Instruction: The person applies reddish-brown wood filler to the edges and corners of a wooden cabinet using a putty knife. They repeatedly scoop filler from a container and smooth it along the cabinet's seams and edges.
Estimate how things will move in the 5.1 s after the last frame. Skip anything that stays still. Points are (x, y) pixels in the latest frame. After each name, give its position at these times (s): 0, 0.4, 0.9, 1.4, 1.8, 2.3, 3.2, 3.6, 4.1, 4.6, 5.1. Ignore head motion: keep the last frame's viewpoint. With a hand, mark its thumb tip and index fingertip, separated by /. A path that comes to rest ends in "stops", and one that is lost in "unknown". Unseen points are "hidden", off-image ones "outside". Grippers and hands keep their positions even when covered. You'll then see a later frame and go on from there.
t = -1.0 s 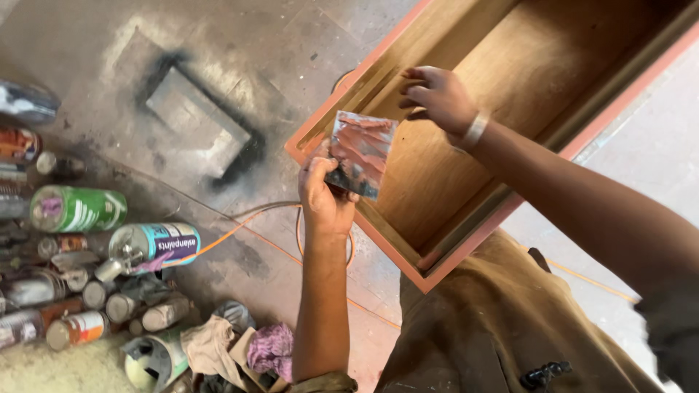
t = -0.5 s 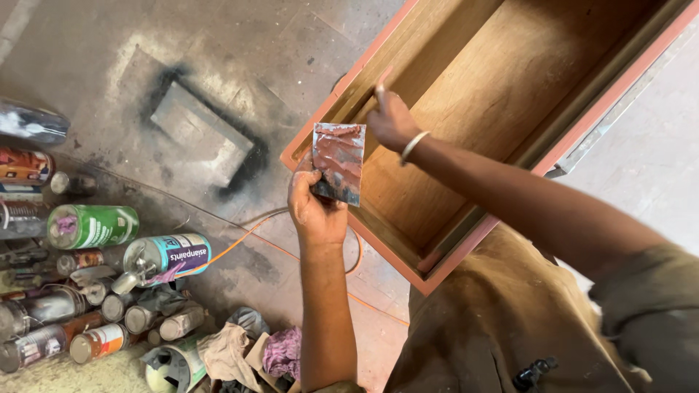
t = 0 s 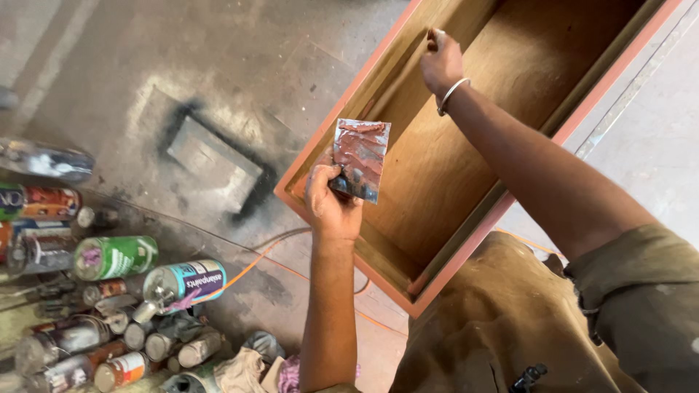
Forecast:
flat metal putty scraper with reddish-brown filler: (359, 159) (369, 129) (455, 146) (455, 103) (446, 84) (474, 62) (474, 78) (514, 53) (593, 15) (642, 2) outside
left hand: (332, 167)/(346, 141) (341, 135)/(345, 134) (425, 136)/(441, 113) (420, 95)/(433, 84) (413, 79)/(425, 72) (445, 58)/(455, 35) (446, 74)/(458, 55) (486, 47)/(495, 30) (568, 15)/outside (607, 7)/outside outside
right hand: (430, 55)/(421, 34) (407, 86)/(407, 67) (564, 110)/(503, 79) (570, 89)/(528, 76) (522, 65)/(492, 68) outside outside outside outside outside outside

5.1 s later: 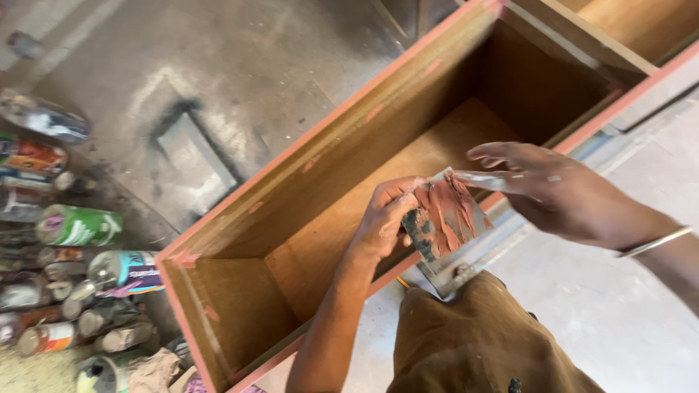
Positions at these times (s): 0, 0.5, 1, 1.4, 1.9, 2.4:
flat metal putty scraper with reddish-brown filler: (444, 216) (460, 139) (456, 142) (469, 151) (479, 210) (502, 201)
left hand: (411, 198)/(429, 195) (430, 128)/(444, 127) (426, 136)/(438, 131) (438, 143)/(448, 135) (440, 194)/(446, 180) (468, 190)/(484, 175)
right hand: (506, 204)/(466, 183) (492, 65)/(484, 40) (459, 47)/(486, 18) (481, 60)/(466, 36) (546, 182)/(506, 165) (557, 168)/(518, 162)

